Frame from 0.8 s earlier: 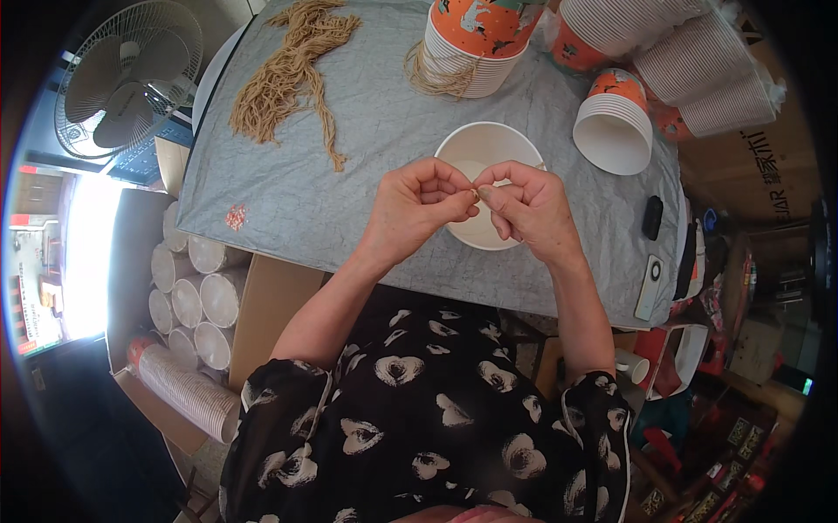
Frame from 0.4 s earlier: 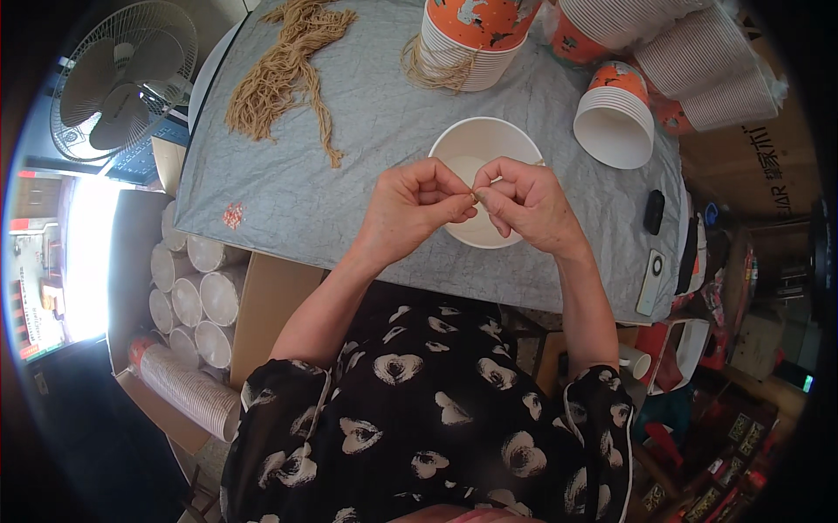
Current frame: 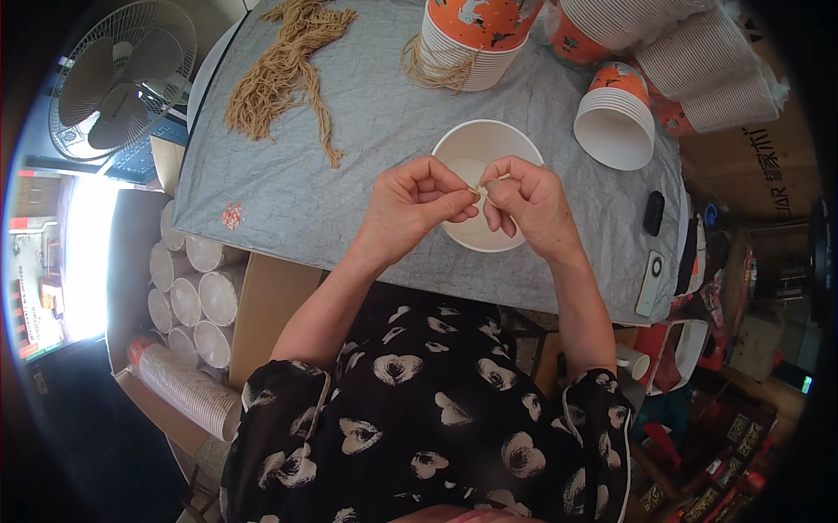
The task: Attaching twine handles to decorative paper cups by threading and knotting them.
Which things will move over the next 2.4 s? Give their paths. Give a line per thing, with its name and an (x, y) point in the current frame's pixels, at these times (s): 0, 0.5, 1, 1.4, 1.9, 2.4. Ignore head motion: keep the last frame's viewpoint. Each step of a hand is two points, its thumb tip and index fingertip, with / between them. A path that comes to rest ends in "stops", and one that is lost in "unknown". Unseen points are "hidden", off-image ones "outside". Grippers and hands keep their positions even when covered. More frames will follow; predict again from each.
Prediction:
short twine strand: (479, 191) (476, 191) (483, 190) (489, 185) (489, 186) (530, 180)
left hand: (467, 195)/(463, 191) (471, 198)/(467, 192) (467, 197)/(469, 182) (469, 195)/(473, 179) (477, 188)/(473, 188) (465, 231)/(471, 218)
right hand: (490, 184)/(484, 188) (483, 186)/(479, 189) (491, 177)/(487, 186) (501, 171)/(499, 182) (507, 187)/(507, 187) (589, 129)/(586, 135)

